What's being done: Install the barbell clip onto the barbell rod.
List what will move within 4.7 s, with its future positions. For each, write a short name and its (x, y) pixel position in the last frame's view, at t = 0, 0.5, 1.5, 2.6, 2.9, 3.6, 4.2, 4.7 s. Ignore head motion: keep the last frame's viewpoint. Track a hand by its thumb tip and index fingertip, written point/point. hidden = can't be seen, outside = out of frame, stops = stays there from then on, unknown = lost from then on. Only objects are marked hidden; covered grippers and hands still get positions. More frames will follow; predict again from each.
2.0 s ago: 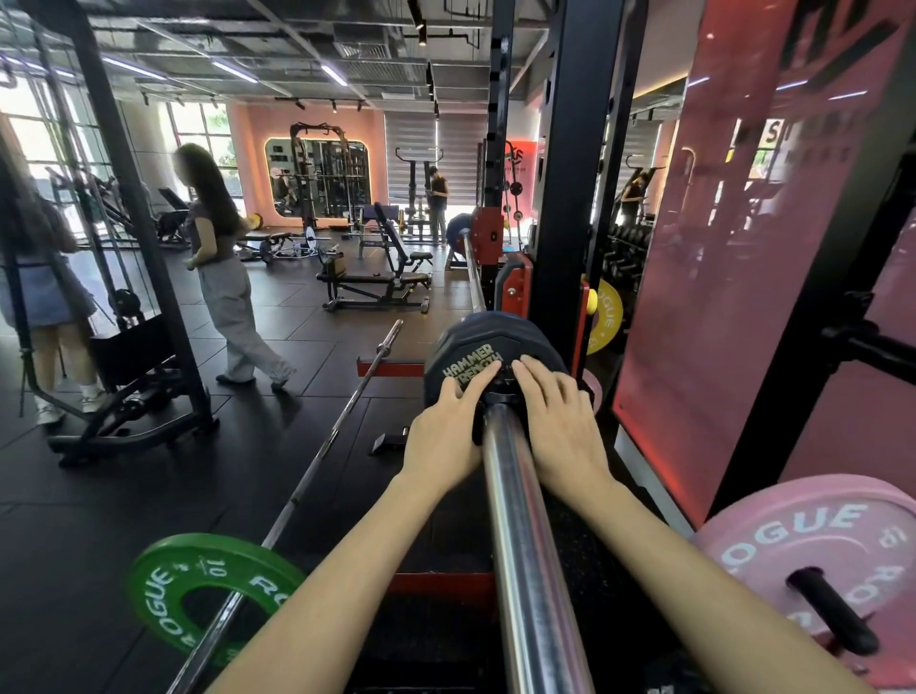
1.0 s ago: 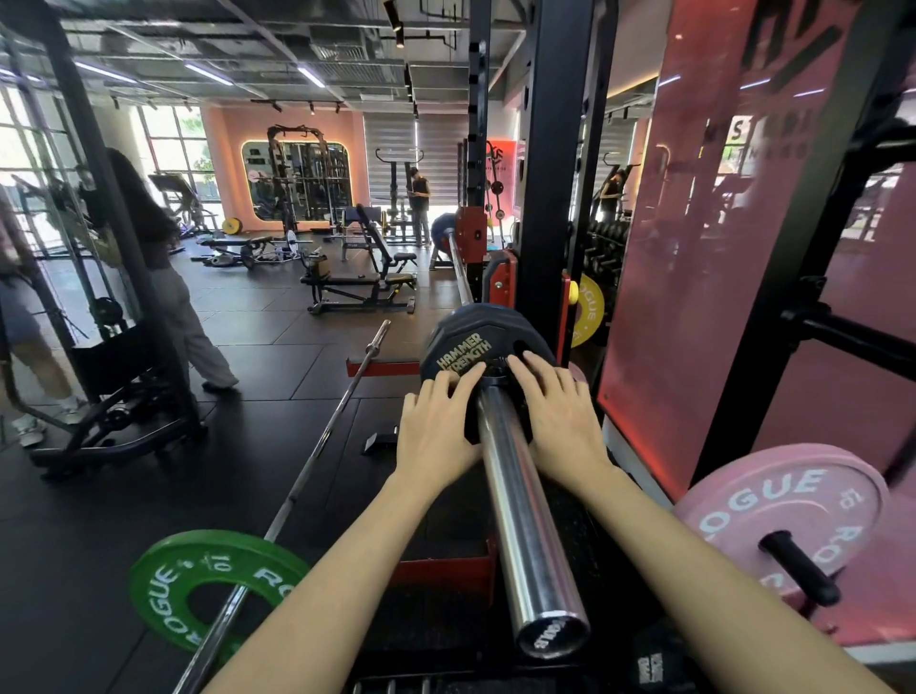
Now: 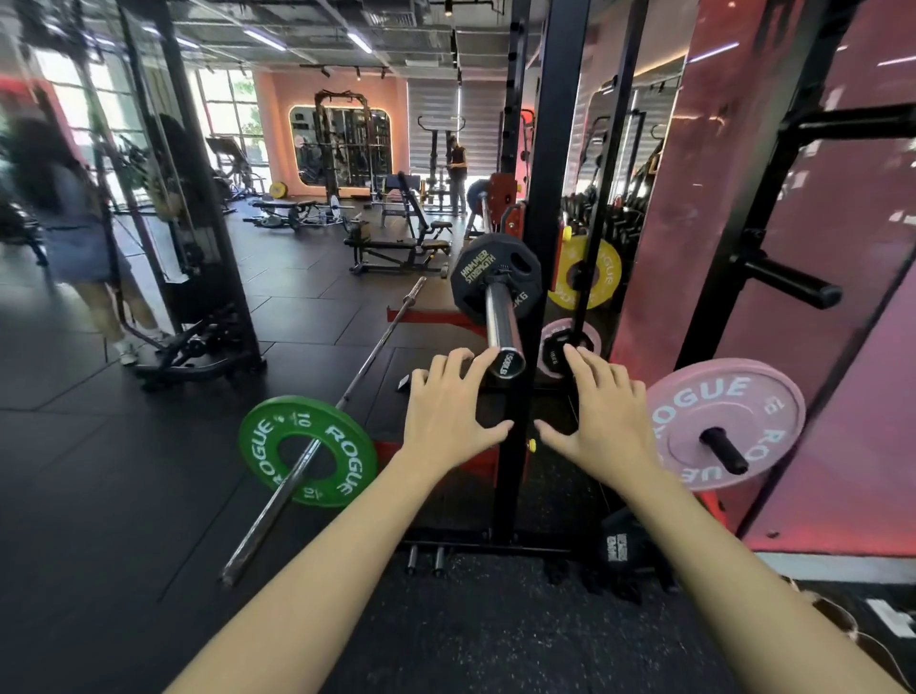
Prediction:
left hand: (509, 419)/(488, 346) (432, 451)/(399, 376) outside (93, 256)/(87, 237) (156, 240)/(151, 225) (244, 202)/(241, 193) (308, 191)/(304, 184) (344, 186)/(341, 179)
right hand: (539, 424)/(573, 348) (461, 455)/(493, 379) outside (110, 252)/(133, 234) (170, 238)/(188, 224) (256, 205)/(266, 195) (318, 192)/(327, 186) (350, 184)/(357, 178)

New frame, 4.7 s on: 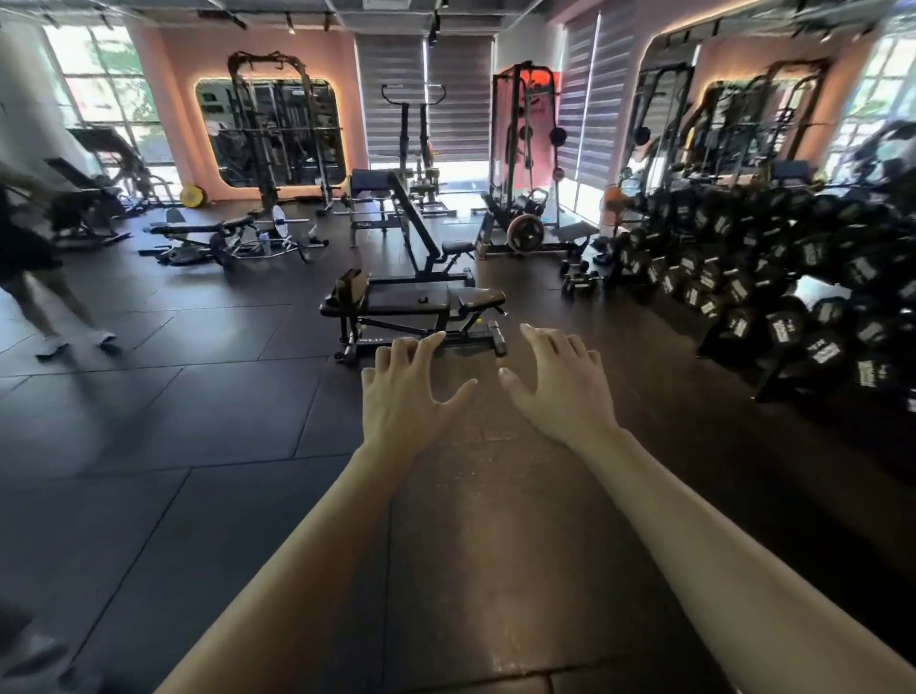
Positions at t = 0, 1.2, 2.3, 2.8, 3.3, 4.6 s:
left hand: (475, 374)/(441, 328) (655, 220)/(651, 202) outside outside outside outside
right hand: (508, 363)/(530, 319) (671, 221)/(692, 210) outside outside outside outside

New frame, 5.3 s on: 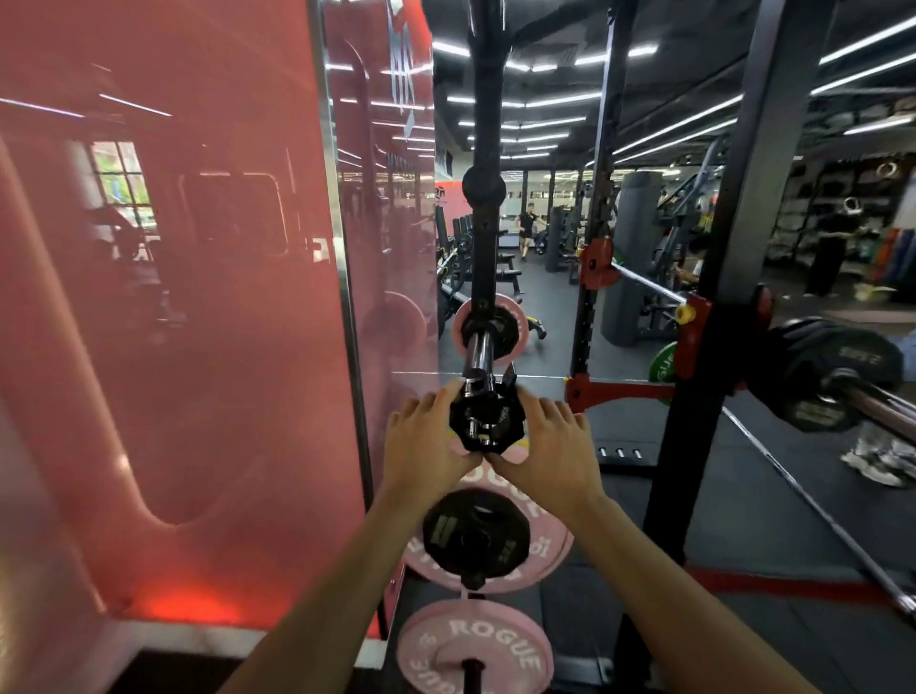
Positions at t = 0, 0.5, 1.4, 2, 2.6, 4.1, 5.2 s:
black barbell clip: (487, 415) (640, 542) outside outside outside (857, 389) (869, 387)
left hand: (484, 455)/(462, 386) (644, 607)/(617, 487) outside outside outside (854, 399)/(827, 380) (863, 403)/(856, 360)
right hand: (487, 453)/(519, 386) (659, 620)/(714, 517) outside outside outside (873, 410)/(868, 365) (883, 409)/(893, 370)

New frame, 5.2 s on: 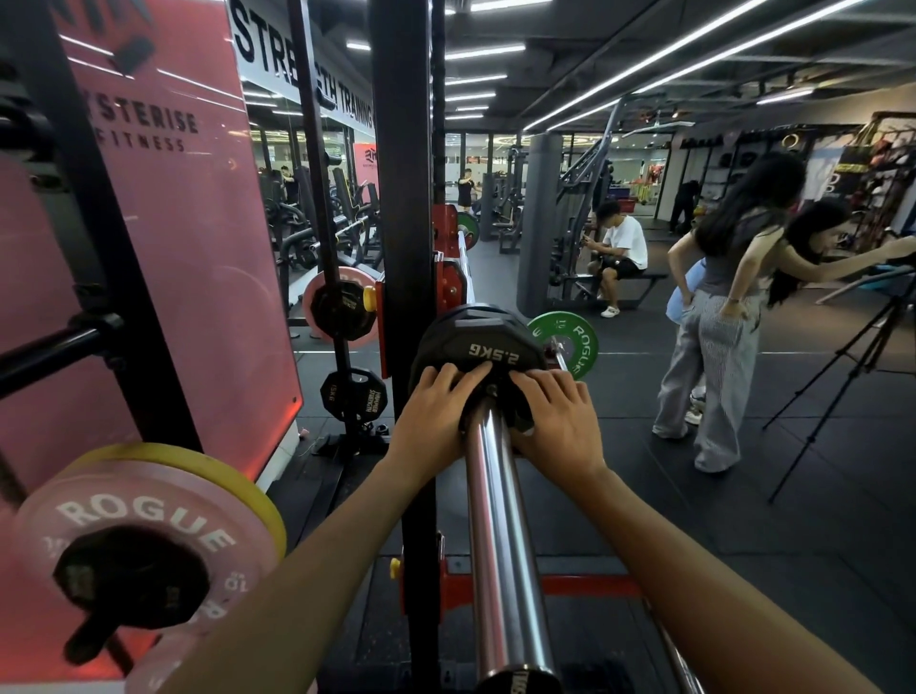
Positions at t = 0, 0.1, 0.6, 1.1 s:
right hand: (510, 422)/(518, 374) (506, 422)/(514, 372) (504, 402)/(517, 376) (508, 423)/(513, 375)

